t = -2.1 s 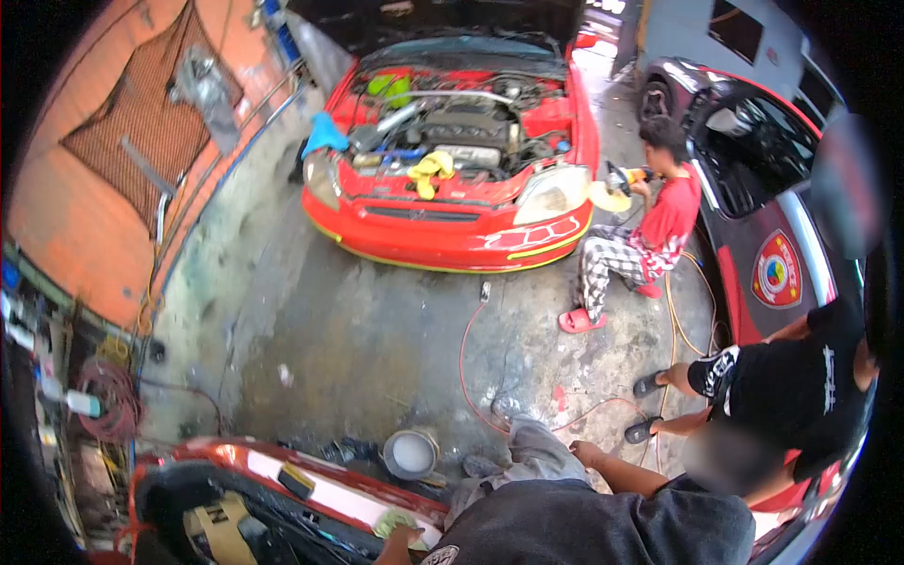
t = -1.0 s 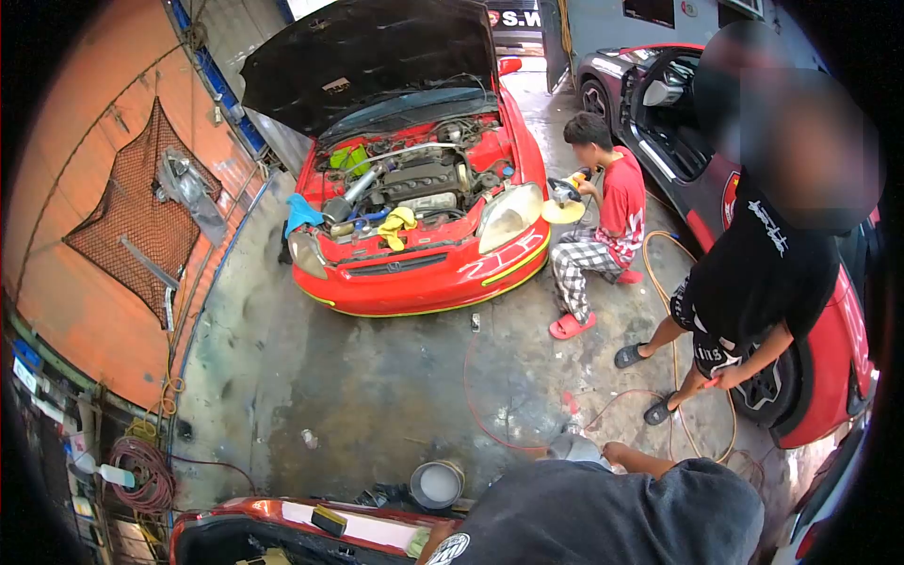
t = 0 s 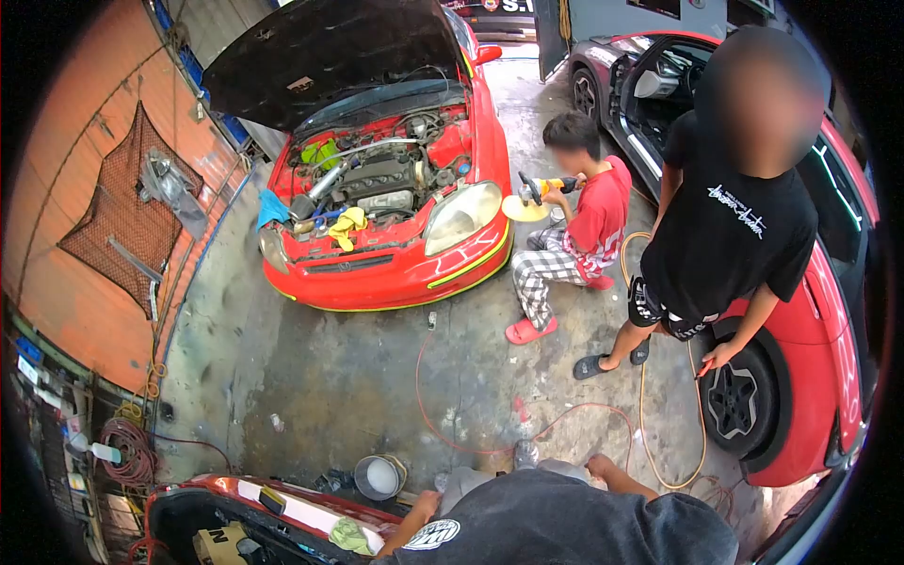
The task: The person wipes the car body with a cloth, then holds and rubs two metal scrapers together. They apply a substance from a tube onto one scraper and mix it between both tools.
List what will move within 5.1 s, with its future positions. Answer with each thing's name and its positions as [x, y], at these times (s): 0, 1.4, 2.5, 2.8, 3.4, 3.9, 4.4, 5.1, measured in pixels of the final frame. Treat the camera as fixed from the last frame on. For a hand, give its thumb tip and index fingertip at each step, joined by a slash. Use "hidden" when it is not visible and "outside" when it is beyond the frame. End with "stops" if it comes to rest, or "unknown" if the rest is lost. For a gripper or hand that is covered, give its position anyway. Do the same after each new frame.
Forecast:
left hand: [443, 499]/[441, 500] [453, 491]/[456, 485] [474, 496]/[479, 498] [462, 519]/[465, 521] [502, 563]/[507, 559] [506, 563]/[508, 560] outside [455, 543]/[457, 541]
right hand: [586, 471]/[584, 469] [603, 460]/[598, 456] [572, 449]/[569, 455] [598, 451]/[595, 455] [581, 441]/[575, 434] [604, 392]/[600, 381] [618, 370]/[614, 357] [572, 460]/[564, 450]

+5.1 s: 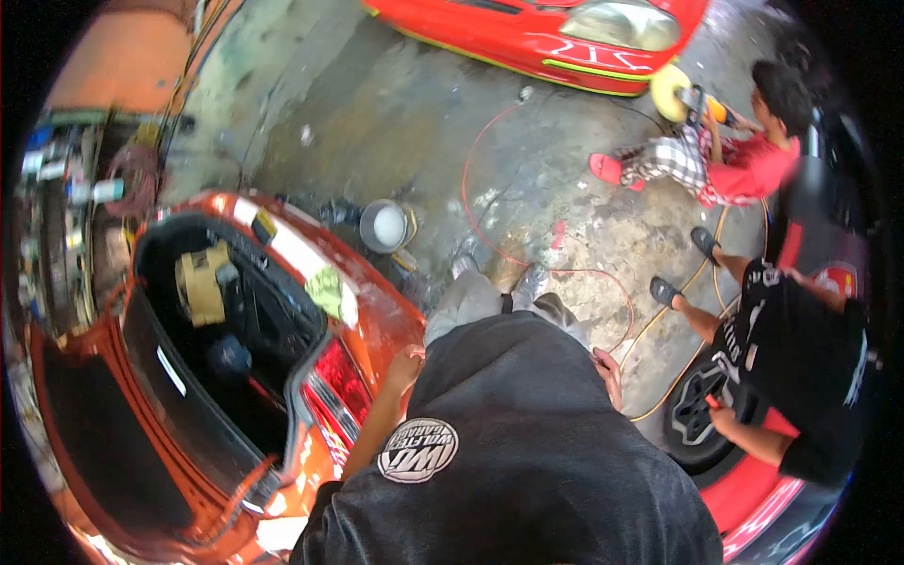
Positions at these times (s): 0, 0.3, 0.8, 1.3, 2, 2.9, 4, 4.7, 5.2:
left hand: [426, 358]/[428, 354] [417, 314]/[422, 316] [413, 246]/[412, 250] [479, 284]/[465, 279] [618, 401]/[615, 376] [613, 511]/[616, 492] [489, 531]/[499, 527] [414, 536]/[418, 531] [388, 531]/[394, 527]
right hand: [590, 382]/[590, 362] [574, 426]/[570, 394] [495, 486]/[505, 457] [509, 505]/[523, 489] [528, 546]/[541, 536] [512, 547]/[518, 539] [417, 551]/[419, 545] [353, 555]/[355, 552] [231, 552]/[223, 546]

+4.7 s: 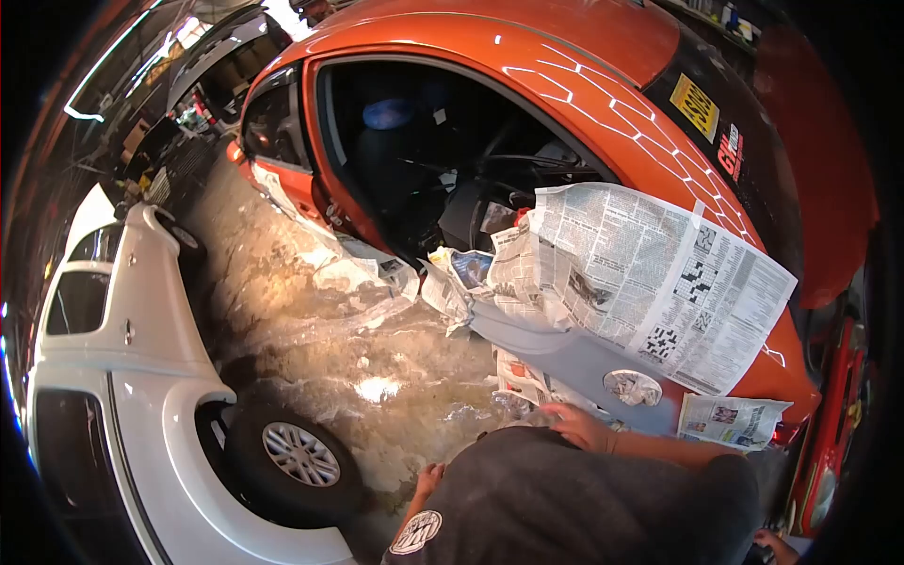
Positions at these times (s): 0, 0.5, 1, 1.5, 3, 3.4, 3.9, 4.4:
flat metal scraper: hidden hidden hidden hidden [426, 253] [384, 350] [487, 431] [429, 442]
left hand: [442, 463]/[437, 461] [439, 413]/[437, 416] [460, 246]/[465, 253] [494, 220]/[501, 229] [416, 256]/[421, 259] [373, 349]/[371, 345] [464, 417]/[472, 417] [408, 426]/[421, 431]
right hand: [559, 430]/[550, 426] [650, 57]/[666, 52] [649, 61]/[668, 57] [656, 67]/[672, 64] [623, 75]/[646, 80] [536, 308]/[570, 289] [486, 511]/[484, 505] [436, 477]/[436, 464]

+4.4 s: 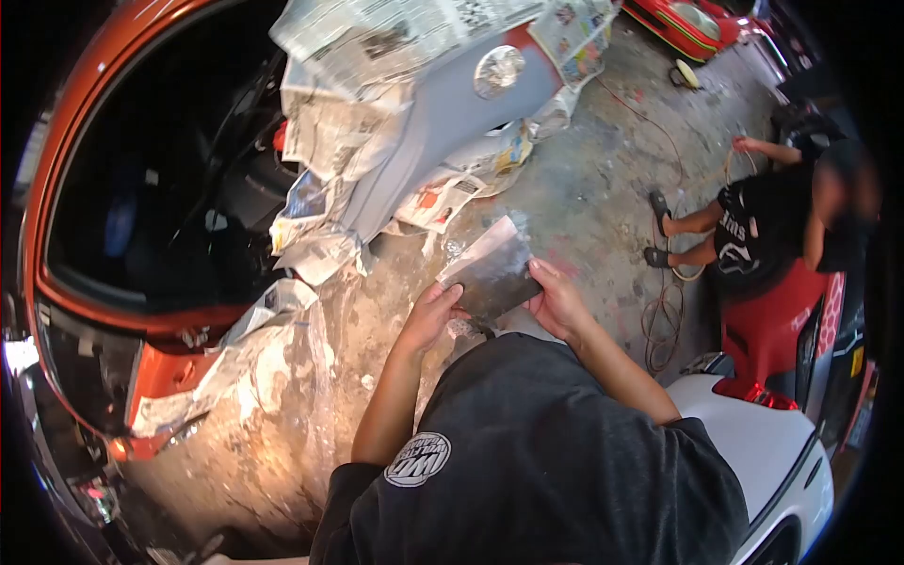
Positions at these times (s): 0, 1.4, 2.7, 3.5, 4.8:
flat metal scraper: [484, 263] [656, 236] [681, 259] [654, 266] [710, 249]
dark flat metal scraper: [497, 287] [703, 248] [714, 264] [726, 263] hidden
left hand: [457, 286]/[467, 278] [661, 253]/[653, 233] [689, 267]/[687, 232] [649, 291]/[661, 254] [718, 279]/[702, 253]
right hand: [534, 260]/[516, 259] [709, 262]/[708, 244] [702, 287]/[717, 260] [719, 274]/[723, 250] [739, 299]/[743, 273]

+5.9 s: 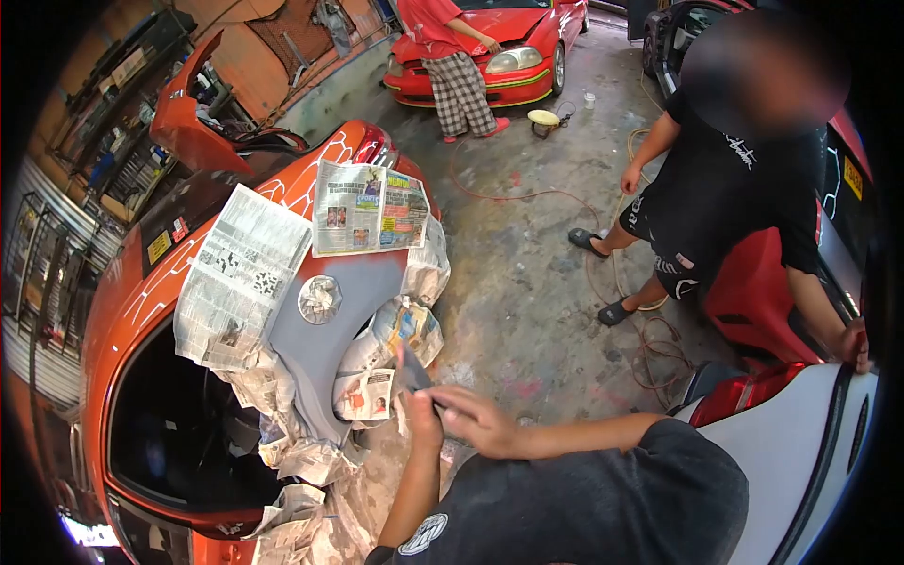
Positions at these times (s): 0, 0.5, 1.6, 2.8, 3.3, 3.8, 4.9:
flat metal scraper: [411, 371] [467, 396] [421, 368] [420, 378] [430, 362] [460, 380] [436, 385]
dark flat metal scraper: [436, 401] [484, 325] [482, 392] [478, 383] [464, 393] stops
left hand: [410, 396]/[428, 366] [450, 393]/[442, 371] [418, 381]/[424, 371] [406, 401]/[417, 380] [452, 404]/[435, 380] [460, 410]/[457, 386] [441, 406]/[440, 392]
right hand: [452, 402]/[435, 381] [492, 337]/[484, 316] [474, 364]/[477, 344] [477, 364]/[469, 360] [465, 388]/[458, 390] [467, 394]/[460, 387] [456, 385]/[456, 383]

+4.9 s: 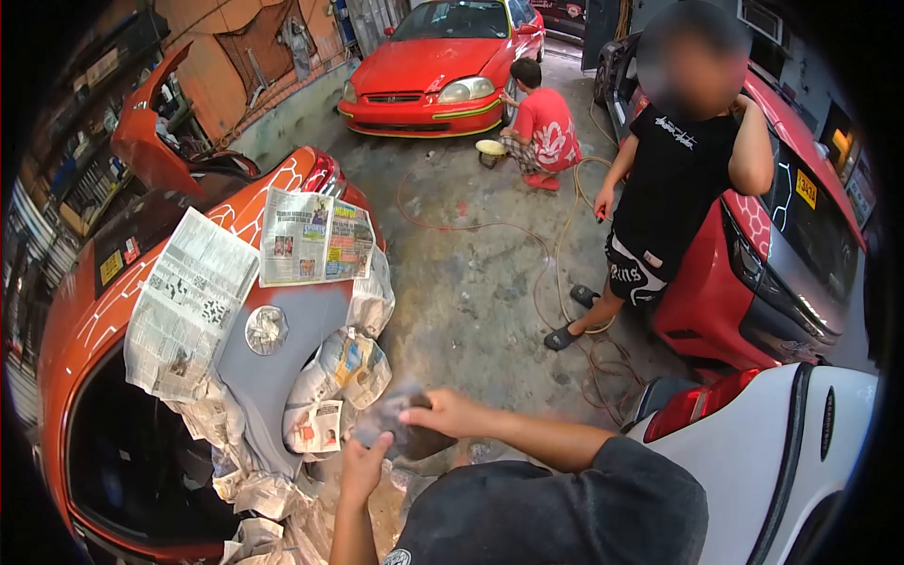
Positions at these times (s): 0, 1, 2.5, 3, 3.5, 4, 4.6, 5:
flat metal scraper: [384, 417] [396, 453] [364, 448] [351, 422] [379, 447] [392, 444] [356, 459] [356, 446]
dark flat metal scraper: [417, 428] [389, 414] [348, 417] [356, 463] [377, 431] [384, 437] [393, 445] [388, 364]
left hand: [391, 437]/[388, 423] [392, 464]/[377, 440] [381, 457]/[351, 424] [383, 450]/[355, 421] [366, 435]/[343, 419] [410, 454]/[372, 418] [329, 463]/[346, 452] [358, 460]/[350, 439]
right hand: [404, 416]/[404, 414] [415, 391]/[394, 398] [372, 452]/[349, 434] [362, 458]/[342, 442] [384, 435]/[369, 414] [391, 451]/[373, 431] [398, 444]/[374, 424] [379, 344]/[382, 326]

